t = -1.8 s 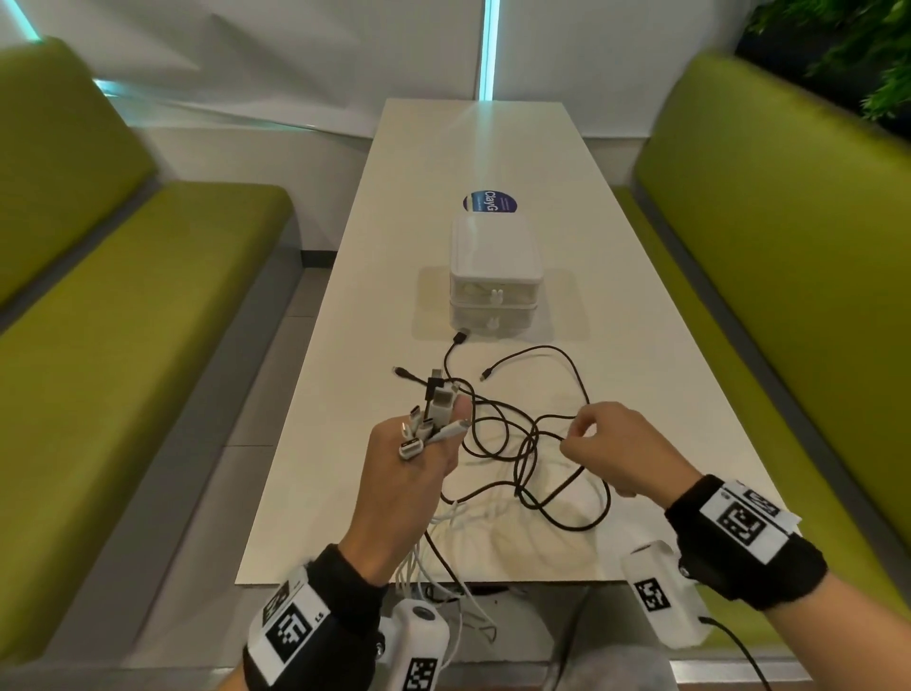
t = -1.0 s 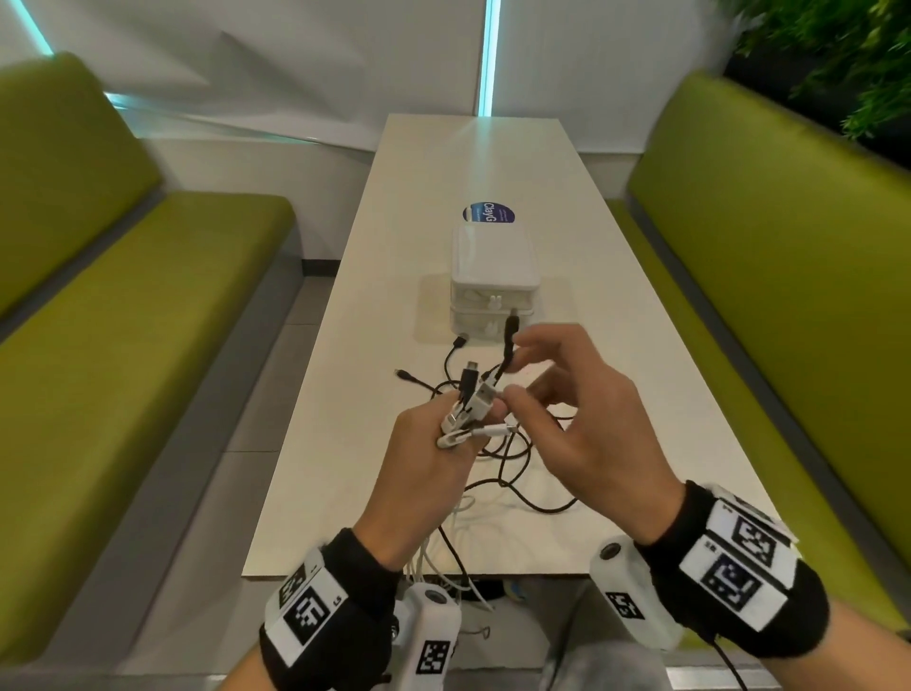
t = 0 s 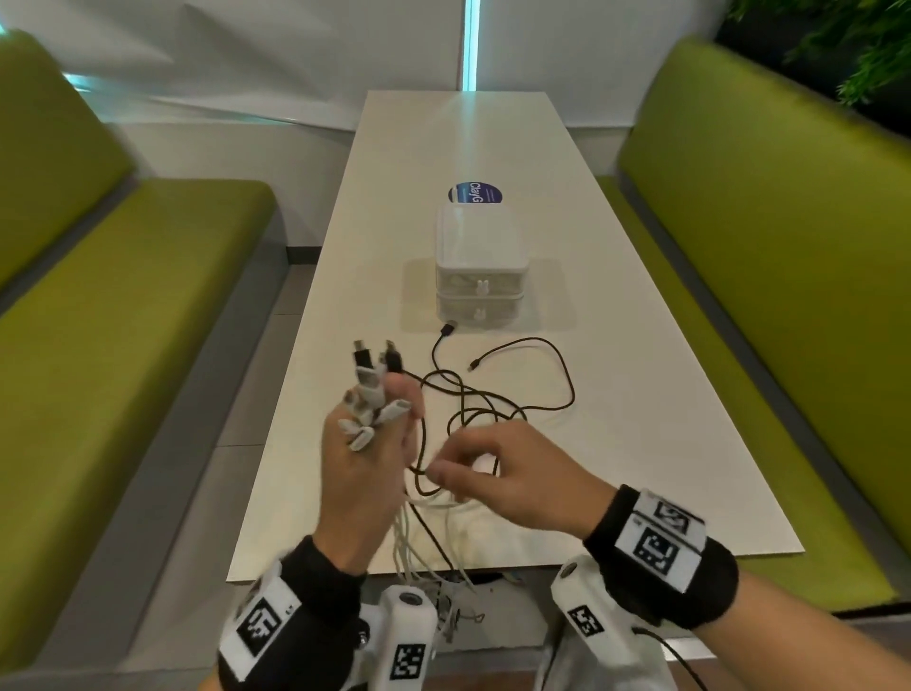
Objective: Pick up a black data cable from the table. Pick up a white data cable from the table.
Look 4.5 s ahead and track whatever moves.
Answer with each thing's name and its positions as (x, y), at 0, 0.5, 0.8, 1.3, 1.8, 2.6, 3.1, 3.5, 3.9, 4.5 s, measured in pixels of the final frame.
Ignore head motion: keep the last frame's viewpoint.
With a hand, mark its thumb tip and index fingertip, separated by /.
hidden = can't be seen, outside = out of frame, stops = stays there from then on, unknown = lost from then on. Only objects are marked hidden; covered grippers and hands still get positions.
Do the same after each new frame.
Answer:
bundle of white and black data cables: (370, 406) (310, 398) (282, 391) (388, 375) (447, 379) (316, 356) (475, 369) (382, 343) (277, 336) (386, 357)
thick black data cable: (455, 423) (415, 437) (436, 429) (467, 412) (474, 447) (474, 403) (488, 435) (463, 419) (478, 379) (474, 326)
thin black data cable: (527, 378) (527, 378) (527, 378) (527, 378) (527, 378) (527, 378) (527, 378) (527, 378) (527, 378) (501, 379)
left hand: (401, 378)/(420, 418) (346, 370)/(376, 418) (327, 352)/(338, 418) (418, 360)/(423, 364) (467, 371)/(467, 386) (322, 351)/(346, 355) (506, 360)/(500, 352) (405, 324)/(425, 342) (291, 325)/(321, 338) (413, 322)/(427, 315)
right hand: (430, 465)/(431, 469) (418, 468)/(402, 391) (472, 402)/(489, 410) (504, 352)/(489, 353) (474, 405)/(474, 410) (503, 352)/(517, 377) (479, 350)/(482, 369) (486, 390)/(525, 408) (534, 359)/(542, 396) (509, 327)/(495, 322)

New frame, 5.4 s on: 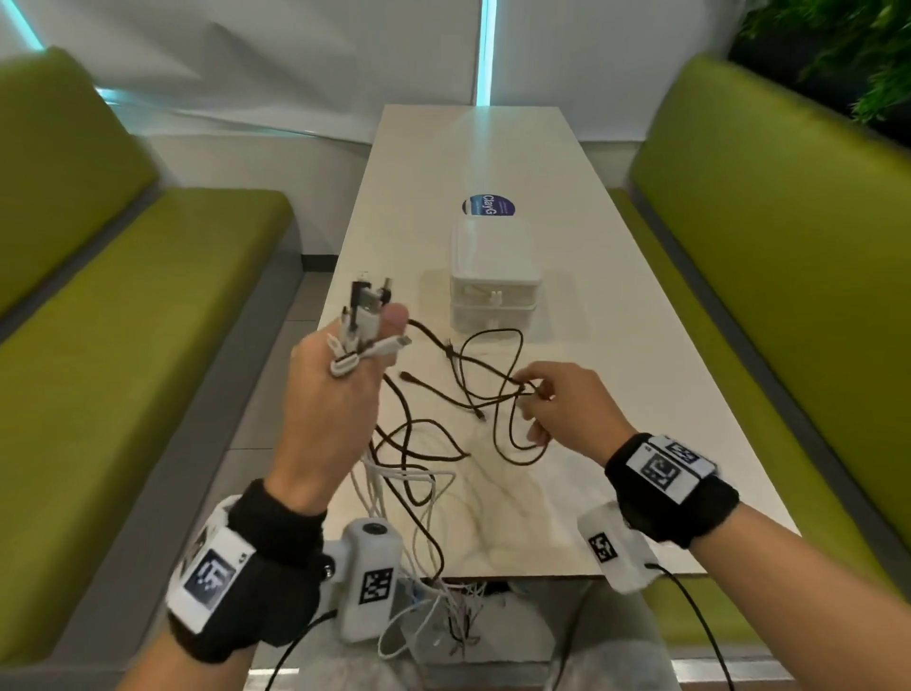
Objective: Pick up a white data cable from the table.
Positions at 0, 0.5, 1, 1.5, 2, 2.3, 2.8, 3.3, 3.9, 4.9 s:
bundle of white and black data cables: (360, 335) (147, 313) (210, 325) (394, 360) (357, 377) (371, 406) (331, 369) (158, 348) (27, 329) (297, 296)
thick black data cable: (448, 373) (390, 353) (389, 386) (472, 373) (454, 446) (451, 494) (422, 549) (385, 684) (373, 644) hidden
thin black data cable: (495, 385) (492, 388) (492, 388) (494, 416) (509, 410) (509, 410) (509, 410) (509, 410) (509, 410) (515, 379)
left hand: (394, 304)/(415, 363) (169, 248)/(201, 315) (236, 272)/(263, 329) (425, 348)/(431, 353) (387, 357)/(412, 385) (407, 400)/(436, 421) (388, 363)/(413, 388) (236, 286)/(274, 354) (132, 228)/(194, 357) (389, 259)/(367, 348)
right hand: (525, 394)/(512, 384) (598, 411)/(577, 402) (467, 433)/(481, 443) (504, 293)/(494, 312) (501, 495)/(505, 516) (517, 516)/(526, 526) (454, 602)/(443, 559) (440, 615)/(449, 529) (443, 587)/(438, 563) (476, 420)/(470, 419)

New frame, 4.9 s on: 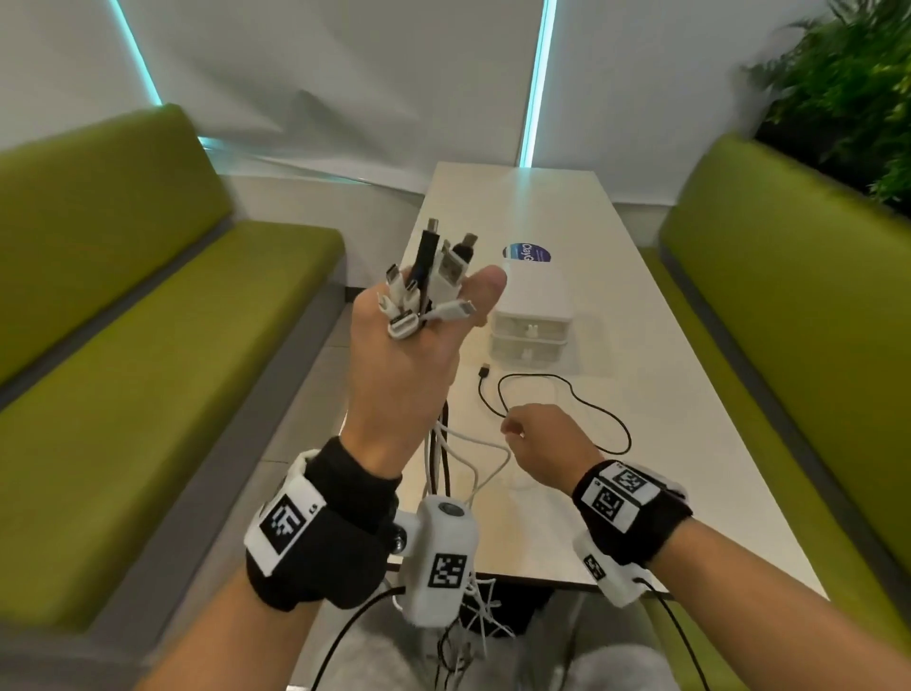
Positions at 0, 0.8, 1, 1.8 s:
bundle of white and black data cables: (427, 289) (454, 332) (461, 332) (383, 219)
thin black data cable: (548, 396) (574, 393) (578, 381) (565, 361)
left hand: (490, 269)/(465, 329) (469, 316)/(489, 358) (483, 307)/(497, 350) (412, 188)/(419, 236)
right hand: (511, 430)/(505, 430) (515, 374)/(513, 380) (511, 397)/(513, 402) (542, 410)/(583, 441)

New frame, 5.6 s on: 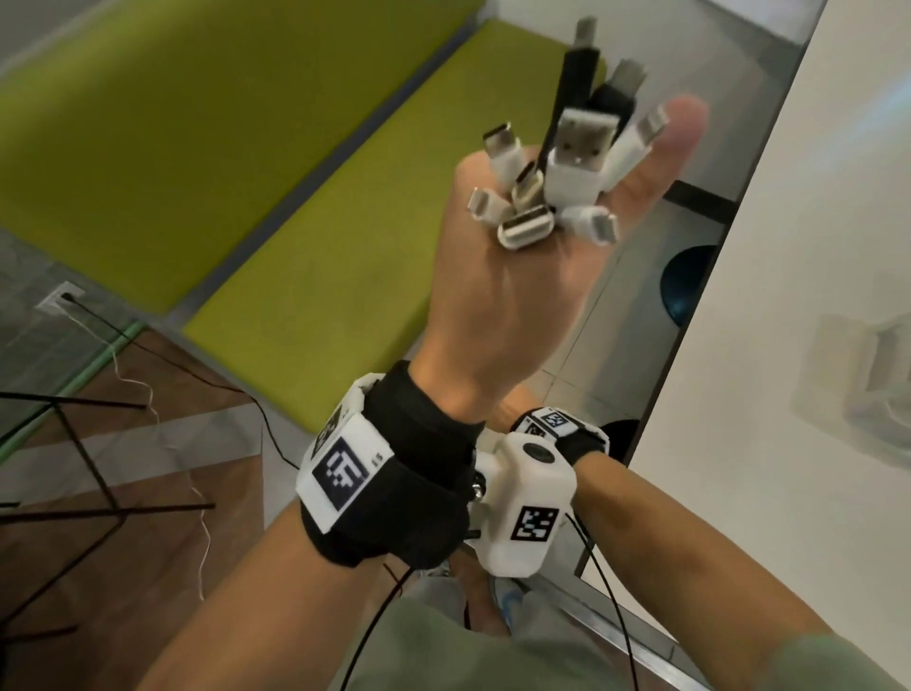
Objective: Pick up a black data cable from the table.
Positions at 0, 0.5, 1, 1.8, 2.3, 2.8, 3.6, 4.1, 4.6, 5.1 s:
bundle of white and black data cables: hidden (470, 155) (476, 217) (286, 207) (277, 192) (171, 133) (245, 161) (249, 161) (195, 157) (231, 175)

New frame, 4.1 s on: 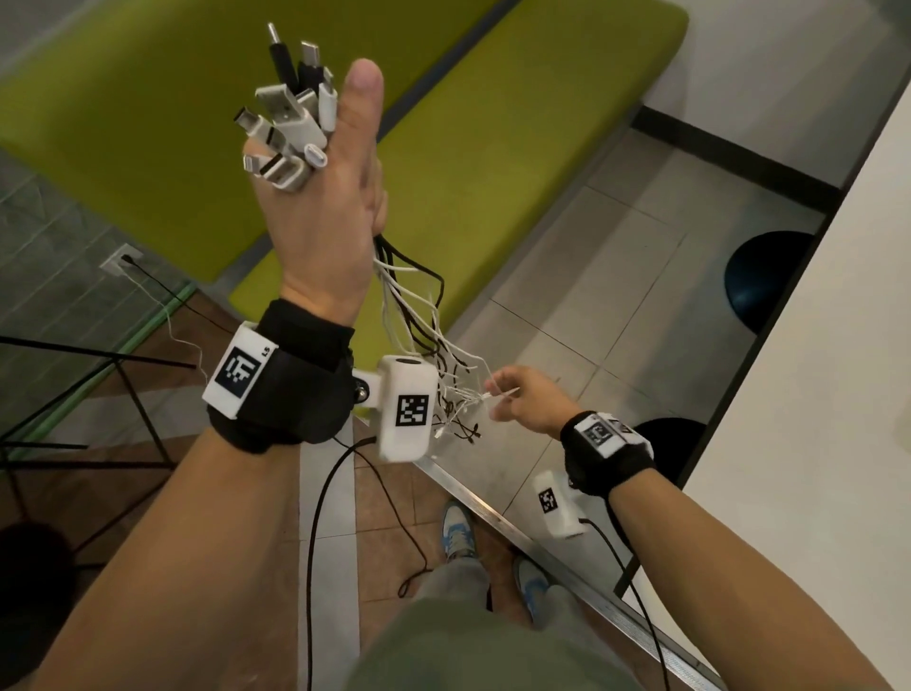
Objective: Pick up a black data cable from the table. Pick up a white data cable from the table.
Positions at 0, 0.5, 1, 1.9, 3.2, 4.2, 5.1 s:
bundle of white and black data cables: (292, 128) (235, 123) (271, 145) (339, 181) (373, 238) (263, 190) (315, 180)
left hand: (371, 75)/(344, 168) (305, 68)/(303, 160) (338, 94)/(311, 186) (387, 130)/(394, 214) (377, 241)/(404, 213) (278, 195)/(290, 160) (349, 155)/(378, 143)
right hand: (490, 413)/(485, 392) (562, 353)/(536, 381) (509, 332)/(498, 324) (504, 309)/(476, 337) (506, 337)/(514, 374) (570, 351)/(575, 388) (415, 403)/(442, 340)

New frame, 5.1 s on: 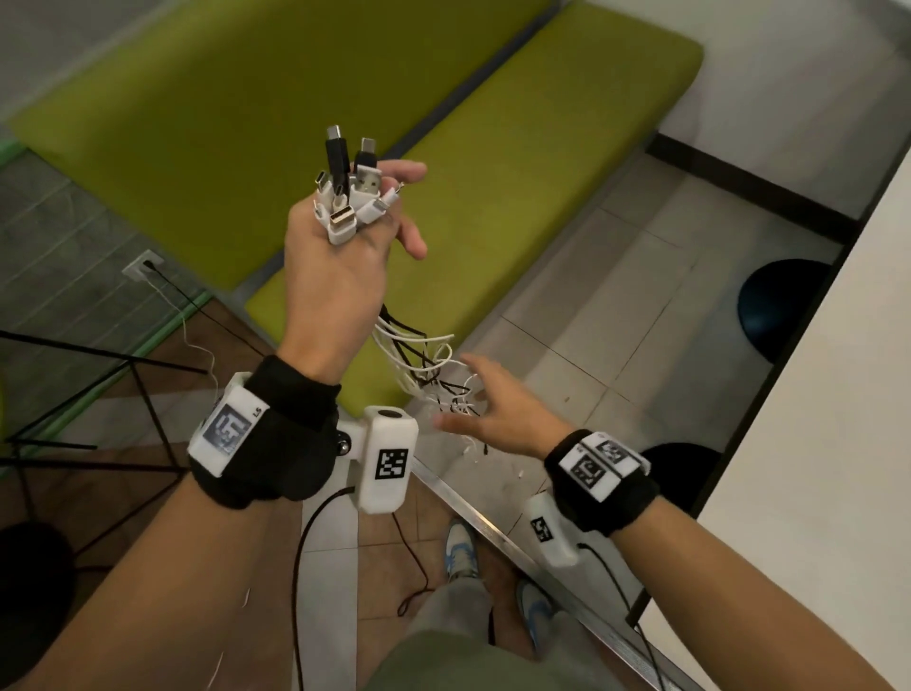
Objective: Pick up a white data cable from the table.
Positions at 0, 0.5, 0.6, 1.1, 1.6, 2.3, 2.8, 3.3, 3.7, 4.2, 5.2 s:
bundle of white and black data cables: (353, 199) (269, 156) (284, 166) (305, 209) (299, 206) (300, 198) (298, 185) (300, 195) (269, 170) (189, 150) (269, 188)
left hand: (387, 177)/(415, 166) (315, 135)/(353, 135) (321, 145)/(357, 146) (336, 194)/(366, 194) (330, 194)/(358, 190) (329, 179)/(355, 176) (367, 161)/(409, 160) (362, 169)/(403, 173) (312, 139)/(346, 155) (245, 115)/(285, 126) (326, 157)/(359, 165)
right hand: (432, 418)/(459, 356) (537, 374)/(528, 384) (538, 374)/(528, 387) (555, 355)/(548, 340) (550, 361)/(550, 336) (519, 410)/(523, 405) (532, 443)/(510, 418) (520, 407)/(508, 425) (541, 449)/(545, 460) (579, 421)/(544, 442) (503, 429)/(505, 438)

